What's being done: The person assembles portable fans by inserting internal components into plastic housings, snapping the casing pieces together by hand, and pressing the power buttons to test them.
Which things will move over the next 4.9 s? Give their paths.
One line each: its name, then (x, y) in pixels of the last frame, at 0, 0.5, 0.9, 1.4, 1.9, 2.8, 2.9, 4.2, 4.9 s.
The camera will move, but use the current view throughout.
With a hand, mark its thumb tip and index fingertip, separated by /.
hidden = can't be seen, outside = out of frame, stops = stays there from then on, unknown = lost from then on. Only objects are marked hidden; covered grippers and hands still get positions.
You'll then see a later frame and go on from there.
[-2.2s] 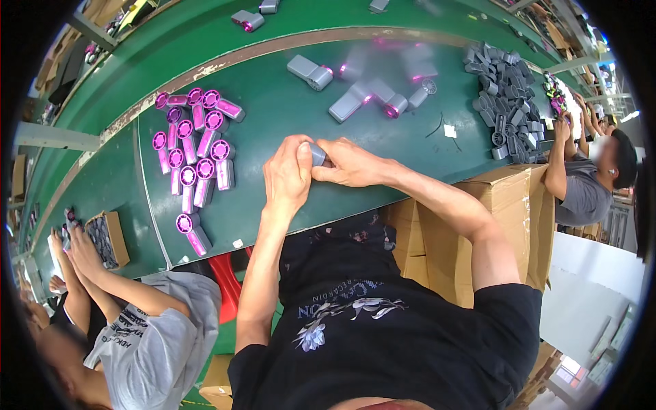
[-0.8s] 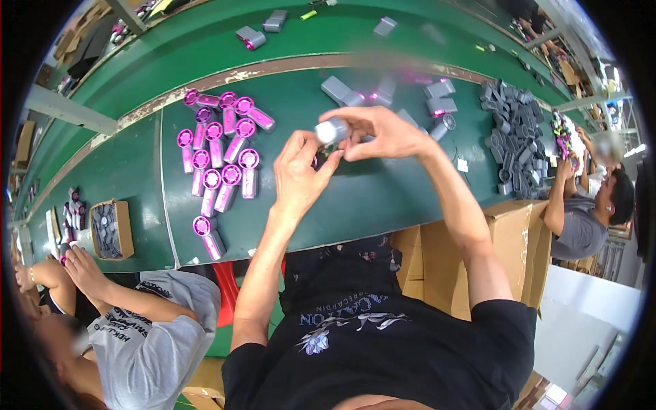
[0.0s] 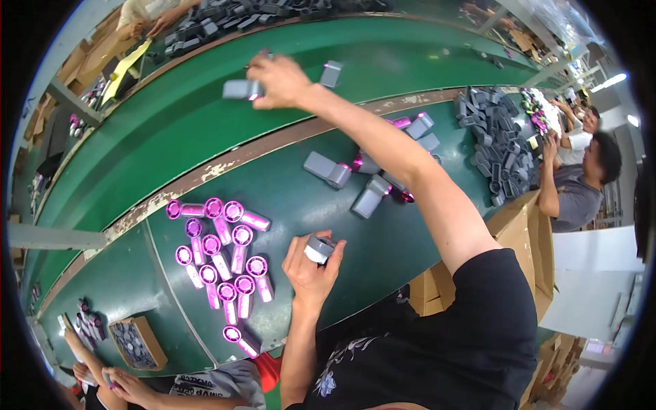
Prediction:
fan motor with white rotor and green circuit board: (319, 249) (324, 245) (330, 243) (349, 209) (354, 208) (318, 215) (317, 215) (303, 224) (306, 216)
magenta fan front cover: hidden hidden hidden (344, 243) (336, 253) (335, 255) (335, 256) (325, 253) (325, 250)
gray and magenta handheld fan: (242, 89) (414, 168) stops
gray and magenta handheld fan: (264, 55) (375, 61) (379, 112) hidden hidden hidden hidden hidden hidden
left hand: (340, 241)/(327, 239) (346, 238)/(334, 236) (348, 236)/(339, 230) (367, 229)/(350, 221) (359, 237)/(346, 224) (333, 229)/(343, 229) (332, 228)/(341, 231) (319, 227)/(328, 220) (316, 229)/(315, 225)
right hand: (257, 100)/(253, 78) (377, 75)/(377, 59) (397, 122)/(390, 106) (376, 223)/(362, 203) (362, 225)/(352, 221) (336, 220)/(332, 217) (335, 220)/(331, 218) (332, 235)/(335, 210) (335, 240)/(331, 213)

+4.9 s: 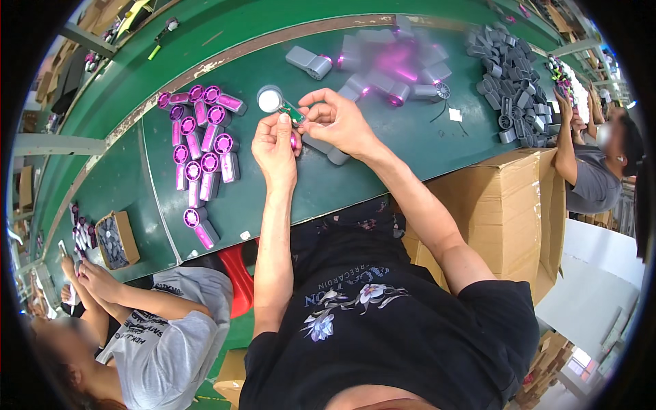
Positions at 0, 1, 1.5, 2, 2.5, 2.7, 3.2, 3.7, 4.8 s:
gray fan housing shell: (327, 149) (327, 149) (327, 149) (327, 149) (327, 149) (327, 149) (376, 129) (386, 136) hidden
fan motor with white rotor and green circuit board: (276, 102) (287, 103) (280, 105) (303, 104) (344, 83) (371, 87) (364, 118) (364, 133) hidden
magenta fan front cover: (293, 140) (304, 141) (295, 145) (312, 150) (316, 143) (318, 138) (339, 135) (339, 135) (326, 141)
left hand: (284, 115)/(286, 114) (297, 120)/(303, 116) (286, 118)/(295, 103) (304, 118)/(315, 102) (313, 117)/(318, 106) (332, 138)/(328, 108) (351, 134)/(350, 105) (356, 144)/(348, 123) (332, 142)/(334, 121)
right hand: (303, 128)/(303, 103) (312, 126)/(320, 125) (348, 98)/(353, 95) (336, 110)/(337, 106) (346, 100)/(348, 101) (374, 104)/(379, 101) (382, 133)/(387, 123) (385, 143)/(388, 123) unknown

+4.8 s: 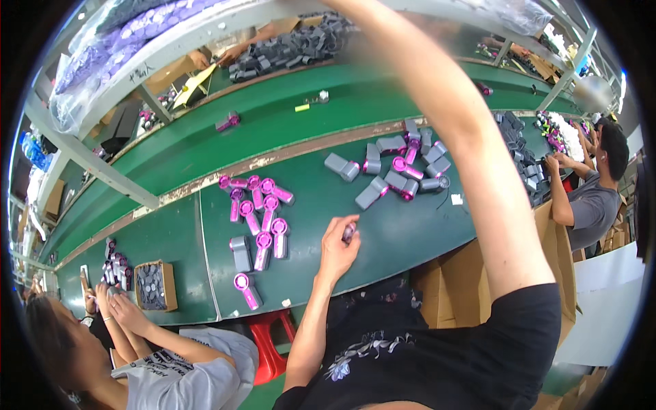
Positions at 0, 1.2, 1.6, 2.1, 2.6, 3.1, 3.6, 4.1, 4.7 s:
magenta fan front cover: (348, 233) (340, 224) (344, 217) hidden hidden hidden (322, 194) hidden hidden
gray and magenta handheld fan: (228, 122) (228, 122) (228, 122) (228, 122) (251, 126) (272, 130) (344, 179) (339, 197) (338, 203)
left hand: (353, 233)/(354, 216) (350, 226)/(343, 214) (349, 221)/(343, 207) (369, 225)/(363, 217) (365, 219)/(373, 207) (369, 230)/(366, 219) (335, 190)/(328, 170) (334, 195)/(329, 182) (333, 200)/(327, 185)
right hand: outside outside outside (214, 108)/(210, 102) (177, 162)/(176, 156) (266, 135)/(264, 121) (352, 184)/(353, 174) (346, 206)/(335, 191) (344, 214)/(334, 197)

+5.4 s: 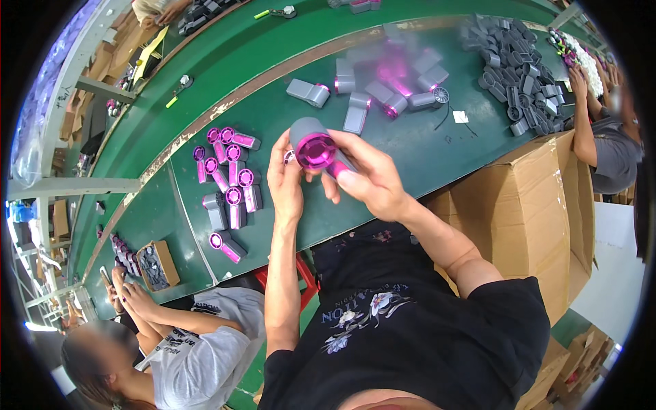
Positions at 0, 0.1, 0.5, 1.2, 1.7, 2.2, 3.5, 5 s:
magenta fan front cover: (290, 157) (297, 163) (286, 178) (323, 183) (310, 189) (313, 177) hidden hidden
gray and magenta handheld fan: (322, 153) (340, 170) (317, 137) (250, 143) (236, 148) stops
gray and magenta handheld fan: outside outside outside outside outside (271, 7) (317, 101) (284, 137)
gray and magenta handheld fan: (365, 4) (365, 4) (365, 4) (365, 4) (314, 16) (291, 24) (346, 107) (305, 117)
left hand: (295, 156)/(293, 131) (306, 163)/(301, 137) (294, 176)/(285, 151) (327, 183)/(327, 167) (317, 184)/(319, 173) (320, 171)/(320, 161) (263, 27)/(264, 17) (294, 133)/(299, 113)
right hand: (336, 175)/(318, 132) (352, 189)/(325, 137) (332, 154)/(310, 128) (262, 148)/(251, 123) (345, 21)/(321, 12) (312, 45)/(295, 35) (345, 145)/(327, 124) (334, 118)/(325, 112)

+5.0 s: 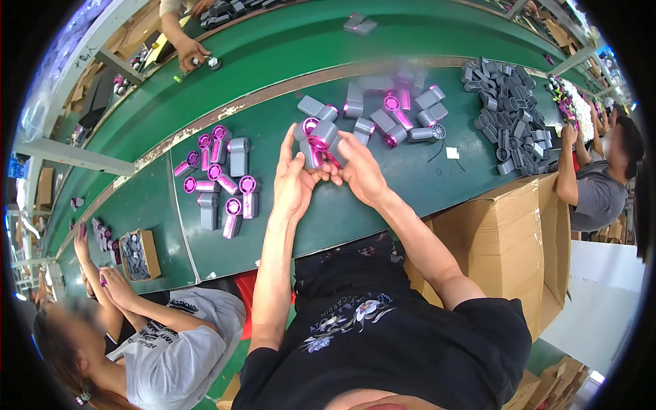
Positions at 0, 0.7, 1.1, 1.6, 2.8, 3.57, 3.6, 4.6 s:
gray and magenta handheld fan: (311, 152) (317, 113) (319, 103) (310, 105) (281, 160) hidden hidden hidden
gray and magenta handheld fan: (322, 136) (331, 103) (331, 108) (330, 111) (284, 157) (243, 161) (242, 162) hidden
gray and magenta handheld fan: (354, 22) (354, 22) (354, 22) (354, 22) (354, 22) (354, 22) (354, 22) (317, 43)
gray and magenta handheld fan: (365, 28) (365, 28) (365, 28) (365, 28) (365, 28) (365, 28) (365, 28) (318, 33)
left hand: (300, 148)/(306, 130) (305, 122)/(292, 97) (316, 131)/(297, 105) (313, 133)/(294, 104) (270, 161)/(261, 139) (255, 177)/(255, 152) (254, 178)/(253, 153) (274, 77)/(283, 79)
right hand: (340, 140)/(330, 133) (326, 120)/(317, 108) (333, 130)/(328, 110) (336, 128)/(324, 113) (283, 179)/(286, 147) (319, 51)/(297, 30) (310, 54)/(285, 35) (286, 95)/(276, 64)

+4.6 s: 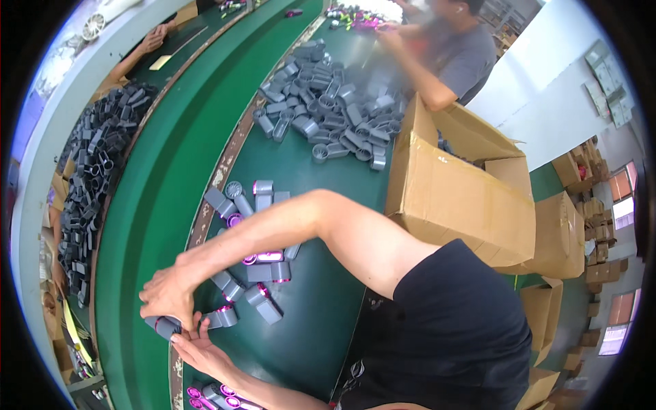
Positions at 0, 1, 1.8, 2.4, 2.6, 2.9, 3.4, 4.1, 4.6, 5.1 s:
gray and magenta handheld fan: (164, 326) (208, 337) (212, 326) (212, 319) (211, 320) (210, 323) (205, 336) (213, 341) (233, 369) hidden
gray and magenta handheld fan: (153, 318) (214, 304) (227, 295) (223, 300) (222, 303) (220, 306) (215, 317) (222, 334) (248, 358) (248, 369)
left hand: (172, 333)/(174, 315) (211, 341)/(201, 324) (222, 339)/(190, 324) (230, 338)/(189, 325) (230, 338)/(189, 326) (228, 336)/(188, 325) (221, 343)/(184, 335) (235, 330)/(195, 333) (255, 363)/(228, 351) (246, 365)/(222, 351)
right hand: (191, 326)/(157, 309) (228, 327)/(201, 298) (239, 313)/(216, 298) (238, 315)/(214, 300) (238, 317)/(213, 302) (235, 317)/(212, 298) (233, 328)/(210, 307) (251, 344)/(214, 313) (249, 339)/(243, 335) (233, 287)/(223, 289)

